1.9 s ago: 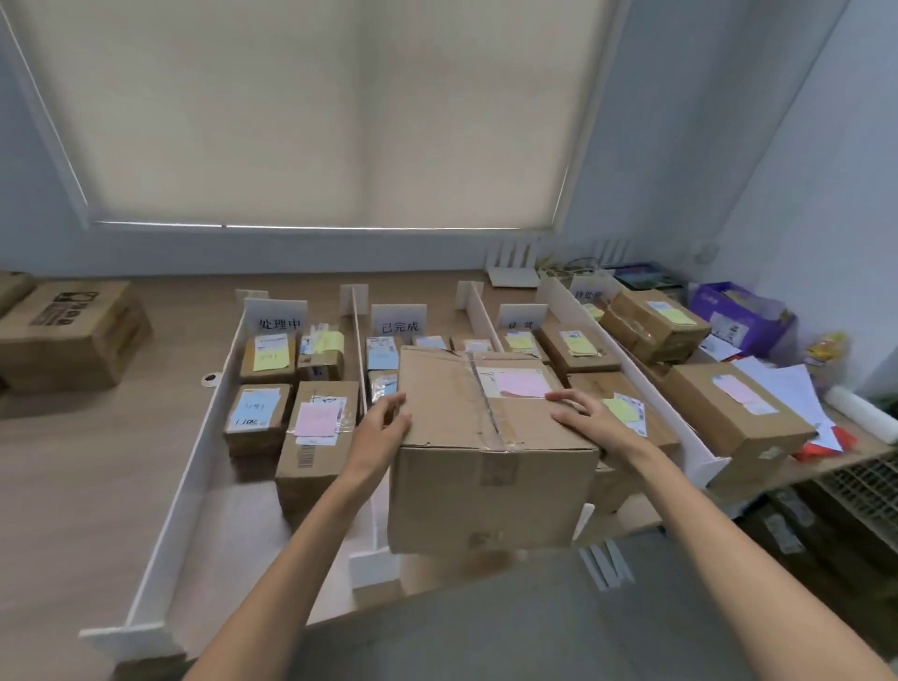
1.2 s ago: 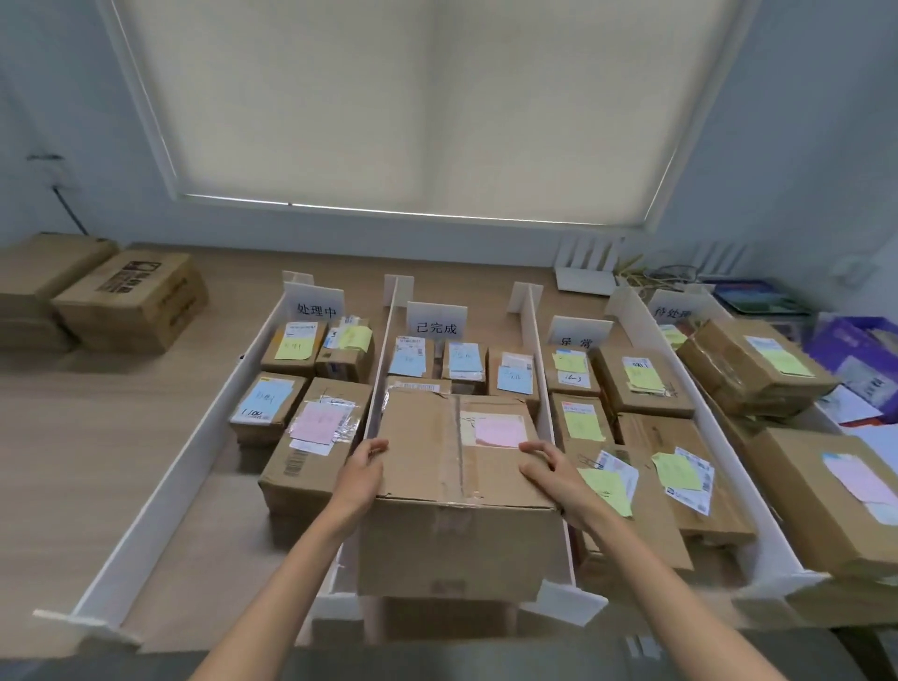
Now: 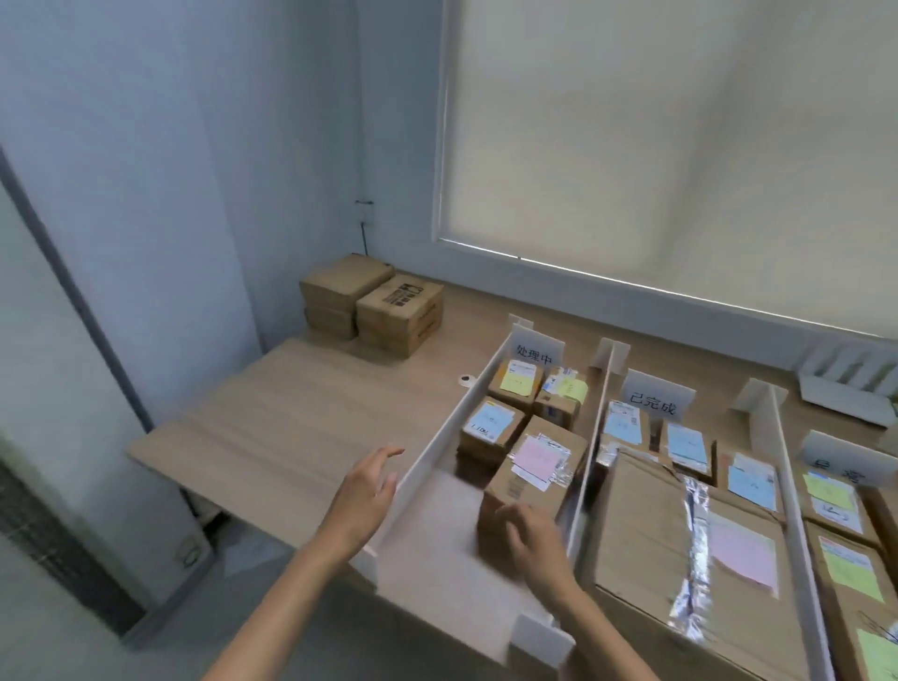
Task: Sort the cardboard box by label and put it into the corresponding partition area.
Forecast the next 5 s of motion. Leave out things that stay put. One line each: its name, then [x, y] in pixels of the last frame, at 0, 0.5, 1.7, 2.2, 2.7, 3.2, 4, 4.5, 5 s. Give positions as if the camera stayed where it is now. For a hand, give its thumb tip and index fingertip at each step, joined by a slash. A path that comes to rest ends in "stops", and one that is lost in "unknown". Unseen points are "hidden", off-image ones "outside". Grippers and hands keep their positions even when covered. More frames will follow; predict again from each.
cardboard box with fragile print and 2786 label: [400, 313] [400, 313] [402, 315] [400, 334] [375, 360] [337, 327] [345, 337] [331, 374] [418, 437]
left hand: [394, 470]/[405, 446] [230, 426]/[243, 407] [319, 314]/[327, 316] [304, 328]/[315, 326] [281, 334]/[277, 341] [240, 307]/[253, 312] [157, 287]/[206, 299] [199, 331]/[214, 323] [254, 367]/[280, 353]
right hand: [505, 523]/[492, 517] [365, 449]/[349, 450] [396, 304]/[404, 318] [387, 327]/[389, 328] [354, 360]/[355, 372] [278, 314]/[321, 312] [246, 320]/[274, 340] [203, 349]/[263, 335] [297, 435]/[342, 406]

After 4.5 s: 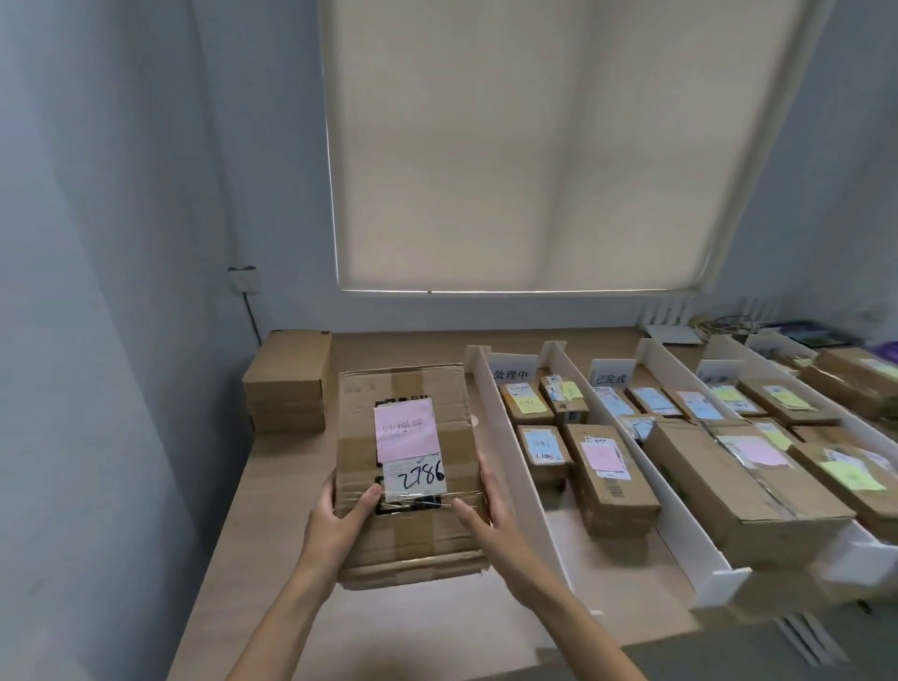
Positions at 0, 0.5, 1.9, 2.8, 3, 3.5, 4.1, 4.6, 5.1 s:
cardboard box with fragile print and 2786 label: [408, 470] [563, 491] [675, 569] [637, 533] stops
left hand: [382, 484]/[364, 467] [514, 487]/[509, 460] [637, 556]/[627, 541] [623, 544]/[609, 511] [590, 543]/[567, 517] [378, 516]/[373, 502] [244, 477]/[246, 468] [248, 397]/[253, 391] [239, 411]/[247, 404]
right hand: [446, 497]/[473, 451] [620, 527]/[631, 478] [721, 576]/[702, 543] [684, 543]/[677, 513] [667, 533]/[654, 505] [491, 496]/[473, 493] [352, 409]/[341, 413] [309, 363]/[324, 375] [303, 381]/[312, 383]

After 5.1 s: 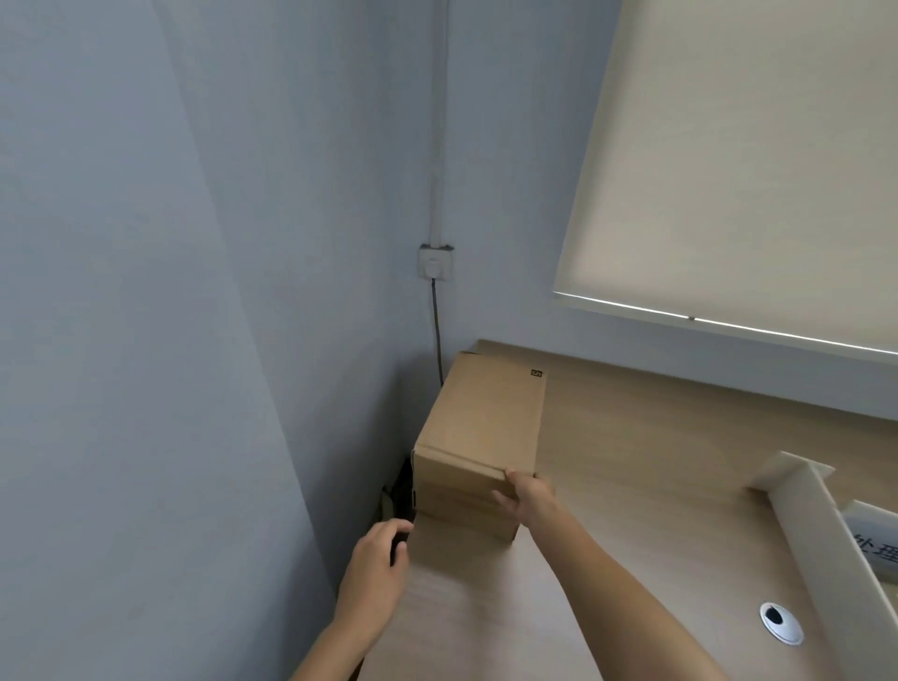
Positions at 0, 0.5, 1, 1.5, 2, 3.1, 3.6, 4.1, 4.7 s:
plain cardboard box with small logo, shipping label and pink note: [480, 440] [524, 542] outside hidden hidden hidden hidden hidden hidden
left hand: [400, 535]/[414, 519] [389, 611]/[401, 587] outside unknown
right hand: [500, 473]/[509, 471] [584, 639]/[590, 622] outside unknown

